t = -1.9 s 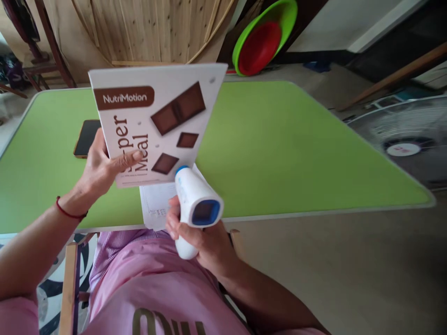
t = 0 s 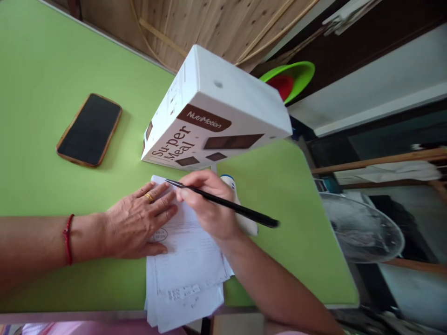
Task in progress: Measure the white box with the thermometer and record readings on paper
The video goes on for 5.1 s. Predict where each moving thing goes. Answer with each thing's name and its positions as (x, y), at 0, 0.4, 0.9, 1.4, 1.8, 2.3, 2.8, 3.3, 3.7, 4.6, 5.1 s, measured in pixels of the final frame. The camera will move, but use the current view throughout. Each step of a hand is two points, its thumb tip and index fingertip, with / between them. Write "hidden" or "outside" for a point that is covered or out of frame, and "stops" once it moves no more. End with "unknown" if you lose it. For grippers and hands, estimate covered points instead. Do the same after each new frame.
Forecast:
black pen: (222, 202) (214, 193) (209, 194) (207, 194) (209, 194) (208, 194) (209, 194) (212, 194) stops
left hand: (166, 250)/(175, 208) (160, 250)/(165, 204) (160, 250)/(168, 203) (160, 250)/(167, 201) (161, 249)/(166, 202) (161, 249)/(166, 201) (160, 249)/(165, 202) (160, 249)/(164, 204) stops
right hand: (182, 190)/(189, 190) (173, 181)/(179, 189) (168, 179)/(174, 188) (169, 180)/(173, 190) (171, 179)/(174, 188) (172, 179)/(174, 189) (173, 180)/(175, 190) (174, 179)/(177, 188) stops

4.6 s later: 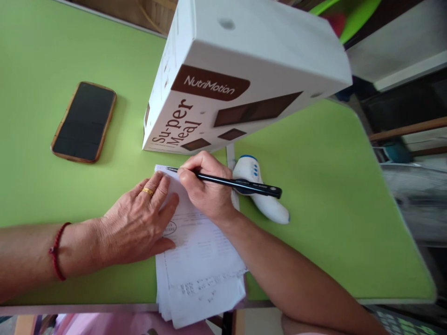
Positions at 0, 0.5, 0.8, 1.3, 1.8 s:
black pen: (224, 181) (224, 181) (221, 180) (222, 180) (233, 187)

